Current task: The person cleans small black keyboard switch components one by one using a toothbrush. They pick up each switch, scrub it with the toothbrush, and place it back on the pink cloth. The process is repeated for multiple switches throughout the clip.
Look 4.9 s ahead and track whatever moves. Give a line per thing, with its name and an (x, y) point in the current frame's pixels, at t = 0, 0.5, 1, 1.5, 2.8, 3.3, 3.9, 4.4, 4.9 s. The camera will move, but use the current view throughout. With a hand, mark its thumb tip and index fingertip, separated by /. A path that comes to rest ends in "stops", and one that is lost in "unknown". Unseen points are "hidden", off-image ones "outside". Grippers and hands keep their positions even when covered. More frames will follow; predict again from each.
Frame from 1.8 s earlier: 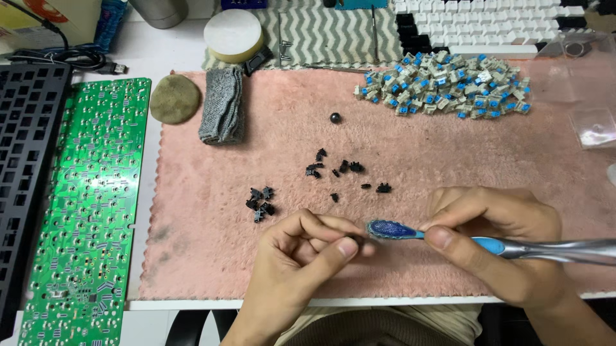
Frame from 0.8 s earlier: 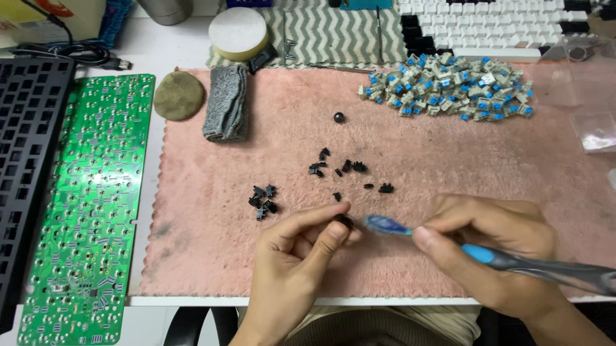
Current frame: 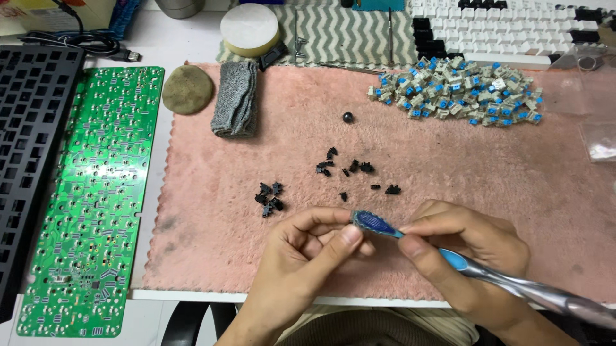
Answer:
blue and silver toothbrush: (481, 273) (451, 276) (445, 274) (439, 281) (455, 283) (442, 278) (440, 281) (475, 232) (494, 223)
small black switch part: (365, 238) (380, 251) hidden hidden hidden hidden (357, 223) (245, 189) hidden
left hand: (355, 238)/(356, 222) (372, 260)/(377, 245) (355, 236)/(364, 218) (355, 235)/(354, 222) (357, 233)/(363, 218) (357, 238)/(358, 218) (353, 238)/(361, 218) (238, 195)/(245, 184) (272, 175)/(277, 161)
right hand: (405, 243)/(403, 236) (394, 243)/(381, 233) (394, 243)/(394, 261) (394, 249)/(396, 279) (405, 246)/(417, 289) (400, 243)/(402, 277) (412, 258)/(402, 283) (445, 205)/(428, 220) (462, 185)/(436, 209)

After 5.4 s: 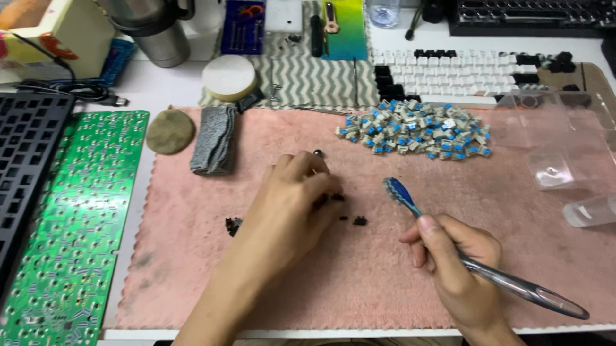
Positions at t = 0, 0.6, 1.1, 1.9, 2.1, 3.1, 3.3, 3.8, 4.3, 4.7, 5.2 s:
blue and silver toothbrush: (472, 263) (465, 261) (454, 263) (437, 245) (431, 248) (398, 252) (391, 250) stops
small black switch part: (336, 198) (355, 262) (341, 255) (346, 253) (341, 254) (322, 243) stops
left hand: (341, 204)/(341, 191) (349, 272)/(362, 256) (341, 268)/(338, 258) (351, 264)/(356, 247) (350, 264)/(353, 251) (322, 256)/(332, 235) (320, 257)/(332, 241) stops
right hand: (426, 220)/(404, 245) (416, 216)/(411, 190) (409, 220)/(401, 199) (412, 219)/(397, 200) (405, 221)/(392, 204) (407, 257)/(377, 228) (410, 259)/(377, 235) (405, 257)/(377, 240) (404, 259)/(377, 241) (403, 258)/(378, 242) (410, 259)/(378, 237)

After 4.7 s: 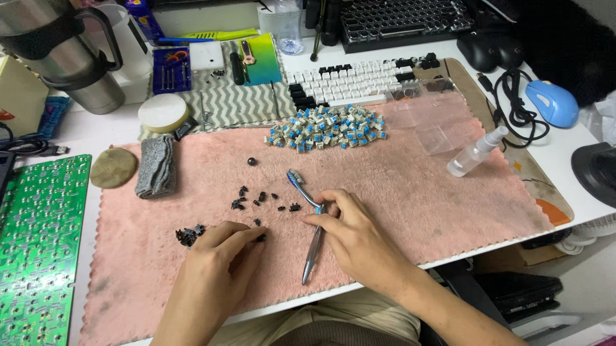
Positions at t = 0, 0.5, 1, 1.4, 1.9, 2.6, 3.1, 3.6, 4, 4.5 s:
blue and silver toothbrush: (318, 226) (318, 226) (317, 227) (317, 227) (318, 227) (318, 227) (316, 227) (344, 225) (373, 254) (363, 264)
small black switch part: (261, 237) (260, 238) (260, 238) (260, 238) (259, 239) (260, 238) (260, 238) (262, 233) (276, 234) hidden
left hand: (260, 246)/(267, 231) (260, 246)/(267, 231) (260, 246)/(267, 231) (260, 246)/(267, 234) (258, 247)/(262, 237) (260, 245)/(265, 234) (260, 246)/(265, 234) (259, 240)/(264, 227) (269, 242)/(272, 221) (288, 235)/(283, 232)
right hand: (328, 229)/(306, 221) (332, 228)/(303, 216) (328, 228)/(306, 220) (330, 229)/(305, 220) (330, 228)/(306, 221) (327, 227)/(306, 222) (328, 228)/(307, 221) (326, 234)/(329, 222) (328, 251)/(320, 229) (318, 250)/(311, 236)

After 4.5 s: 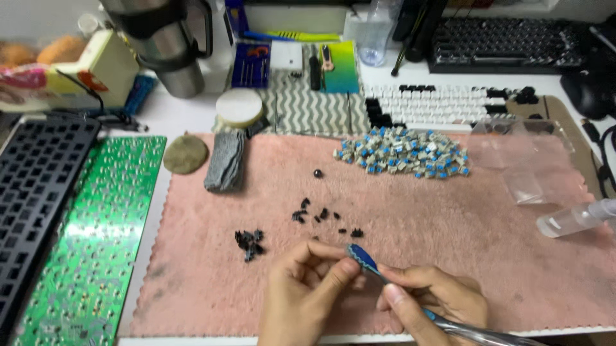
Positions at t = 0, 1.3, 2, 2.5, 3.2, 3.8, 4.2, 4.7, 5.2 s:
blue and silver toothbrush: (443, 322) (436, 307) (462, 302) (445, 307) (437, 308) (422, 313) (421, 315) (422, 314) (416, 309)
small black switch part: hidden hidden (335, 248) (347, 250) (340, 253) (351, 252) hidden hidden hidden
left hand: (356, 265)/(350, 260) (337, 258)/(328, 256) (333, 256)/(334, 237) (347, 264)/(335, 225) (339, 263)/(307, 225) (353, 267)/(345, 236) (338, 253)/(336, 231) (343, 260)/(341, 241) (341, 259)/(339, 241)
right hand: (389, 291)/(381, 272) (382, 284)/(369, 269) (408, 269)/(400, 251) (394, 280)/(387, 257) (392, 279)/(385, 263) (383, 277)/(381, 259) (380, 277)/(377, 262) (383, 278)/(375, 263) (379, 275)/(374, 259)

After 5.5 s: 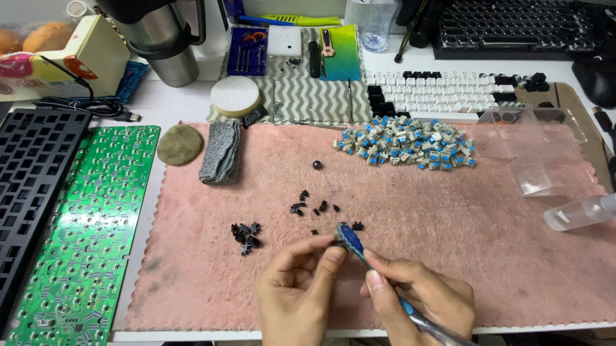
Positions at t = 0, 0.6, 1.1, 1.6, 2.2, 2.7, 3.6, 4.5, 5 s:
blue and silver toothbrush: (410, 310) (405, 318) (420, 310) (443, 299) (428, 304) (433, 299) (432, 305) (459, 304) (443, 309)
small black switch part: hidden (335, 244) (344, 252) (355, 262) hidden hidden (355, 247) (351, 248) (347, 252)
left hand: (340, 250)/(333, 238) (336, 252)/(328, 241) (350, 260)/(344, 244) (354, 265)/(352, 257) (350, 258)/(342, 234) (342, 253)/(334, 228) (345, 259)/(341, 224) (350, 259)/(351, 236) (348, 261)/(347, 250)
right hand: (373, 271)/(368, 259) (372, 278)/(368, 263) (381, 276)/(377, 262) (393, 271)/(383, 253) (383, 270)/(379, 255) (385, 272)/(376, 254) (379, 278)/(370, 261) (406, 271)/(400, 253) (394, 280)/(390, 262)

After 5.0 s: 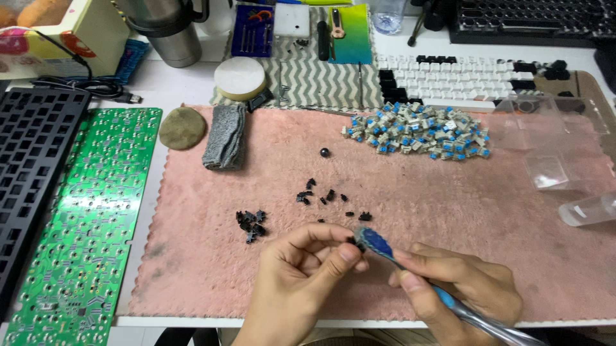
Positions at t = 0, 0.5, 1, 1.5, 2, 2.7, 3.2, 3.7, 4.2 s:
blue and silver toothbrush: (455, 305) (453, 305) (424, 293) (443, 254) (476, 244) (468, 242) (447, 284) (445, 288) (442, 305)
small black switch part: (355, 243) (353, 240) (271, 200) (234, 219) hidden hidden hidden hidden hidden
small black switch part: (330, 195) (330, 195) (330, 195) (330, 195) (330, 195) (348, 200) (347, 241) (348, 243) hidden
left hand: (356, 252)/(355, 241) (353, 250)/(353, 236) (269, 209)/(268, 195) (222, 230)/(227, 235) (279, 208)/(283, 192) (357, 213)/(351, 198) (354, 259)/(346, 242) (347, 253)/(348, 226) (355, 256)/(357, 228)
right hand: (404, 273)/(401, 255) (405, 272)/(402, 254) (382, 263)/(375, 249) (410, 229)/(404, 209) (433, 210)/(429, 187) (423, 211)/(417, 190) (399, 257)/(387, 237) (394, 262)/(385, 243) (393, 271)/(387, 254)

